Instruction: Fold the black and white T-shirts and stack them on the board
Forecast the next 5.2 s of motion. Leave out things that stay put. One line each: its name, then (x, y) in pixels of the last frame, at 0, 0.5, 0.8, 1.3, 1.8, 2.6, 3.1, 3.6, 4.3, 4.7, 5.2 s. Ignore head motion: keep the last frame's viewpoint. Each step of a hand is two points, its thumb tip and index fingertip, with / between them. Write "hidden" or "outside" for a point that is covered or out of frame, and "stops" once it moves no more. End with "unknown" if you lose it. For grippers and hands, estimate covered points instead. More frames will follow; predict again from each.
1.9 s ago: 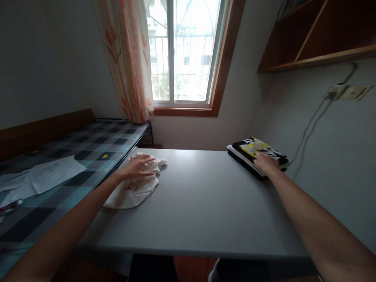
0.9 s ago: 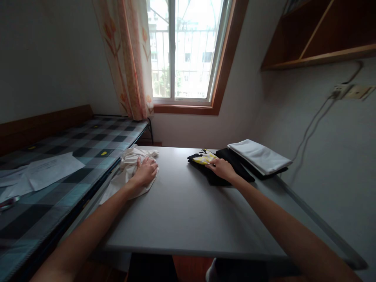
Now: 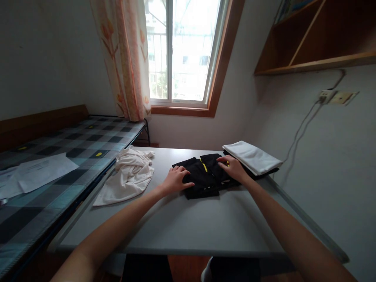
black T-shirt with yellow print: (203, 175) (200, 175) (196, 183) (195, 177) (207, 166) (137, 162) (127, 162) stops
black T-shirt with pale lettering: (231, 169) (231, 169) (231, 169) (231, 169) (231, 169) (196, 191) (196, 187) (187, 174) (185, 180) (188, 184) (199, 156)
left hand: (193, 185)/(191, 176) (168, 161)/(169, 163) (170, 164)/(173, 164) (182, 179)/(189, 172) (171, 143)/(170, 136) (140, 168)/(142, 162) (164, 166)/(162, 165) (180, 181)/(180, 165) (164, 157)/(165, 152) (191, 188)/(199, 174) (160, 148)/(165, 142)
right hand: (221, 164)/(218, 161) (209, 169)/(208, 172) (198, 158)/(198, 162) (212, 143)/(212, 146) (237, 126)/(236, 131) (190, 181)/(189, 169) (175, 187)/(175, 182) (190, 149)/(187, 151) (206, 166)/(202, 165) (201, 175)/(198, 174) (239, 147)/(243, 148)

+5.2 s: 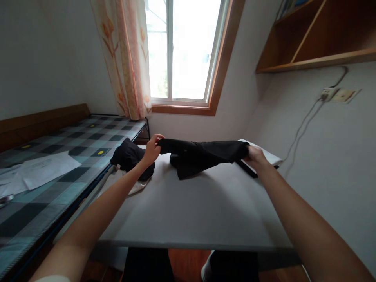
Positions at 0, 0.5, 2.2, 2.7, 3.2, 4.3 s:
black T-shirt with pale lettering: (200, 154) (201, 169) (145, 161) (137, 162) stops
white collared T-shirt: (267, 155) (267, 155) (252, 152) hidden hidden (217, 176)
left hand: (161, 146)/(166, 140) (156, 130)/(157, 134) (134, 155)/(139, 150) (151, 169)/(152, 164) (173, 167)/(172, 168) (196, 193)/(193, 184)

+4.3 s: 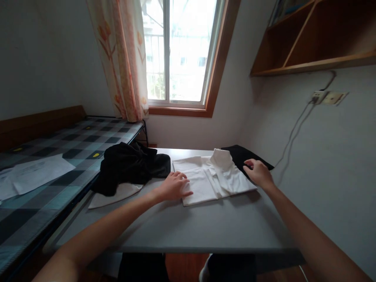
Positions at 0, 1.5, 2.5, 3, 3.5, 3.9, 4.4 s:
white collared T-shirt: (213, 178) (198, 175) (197, 175) (196, 173) (157, 175) (128, 176) (127, 174)
left hand: (192, 195)/(190, 186) (178, 181)/(182, 183) (170, 166)/(171, 168) (162, 148)/(163, 142) unknown
right hand: (243, 166)/(243, 164) (201, 169)/(201, 170) (226, 138)/(230, 144) (234, 132)/(234, 138) (223, 132)/(218, 137) (236, 161)/(240, 158) (243, 170)/(239, 171)

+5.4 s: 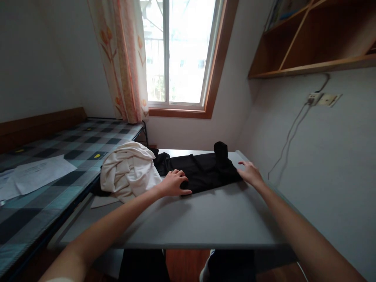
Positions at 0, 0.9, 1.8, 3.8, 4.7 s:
black T-shirt with pink lettering: (204, 170) (211, 197) (210, 191) hidden (140, 158)
left hand: (190, 193)/(188, 183) (183, 180)/(187, 181) (202, 193)/(212, 179) unknown
right hand: (235, 168)/(236, 163) (200, 186)/(205, 184) (219, 158)/(221, 160) (227, 148)/(226, 148) (215, 166)/(212, 166)

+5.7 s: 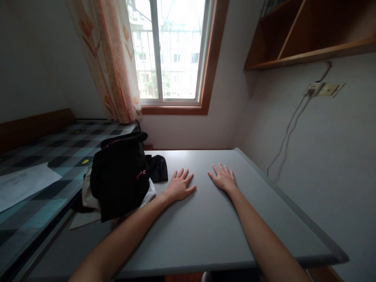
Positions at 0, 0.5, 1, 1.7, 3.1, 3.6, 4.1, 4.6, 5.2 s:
black T-shirt with pink lettering: (119, 176) (119, 176) (119, 176) (169, 171) (212, 172) (226, 180) (206, 181) (208, 190) (212, 190)
left hand: (196, 187)/(194, 174) (196, 187)/(193, 174) (160, 152)/(154, 137) (184, 160)/(185, 143) (168, 159)/(172, 155) (174, 162)/(175, 158) (191, 164)/(192, 166) (196, 175)/(200, 171) (202, 168)/(202, 167)

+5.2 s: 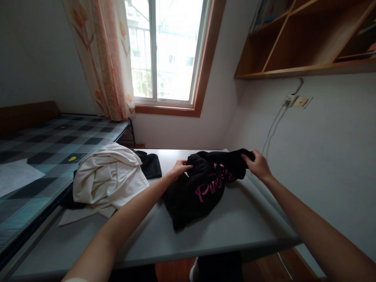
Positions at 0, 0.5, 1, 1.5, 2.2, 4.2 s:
black T-shirt with pink lettering: (203, 185) (210, 192) (205, 195) (200, 188) (200, 190) (211, 211)
left hand: (194, 166)/(194, 165) (176, 164)/(168, 166) (172, 179)/(168, 180) (171, 168)/(167, 162) (159, 202)/(163, 190) (166, 159)/(164, 159)
right hand: (240, 153)/(244, 154) (286, 174)/(287, 172) (236, 188)/(225, 176) (236, 162)/(233, 161) (244, 200)/(238, 185) (242, 172)/(240, 170)

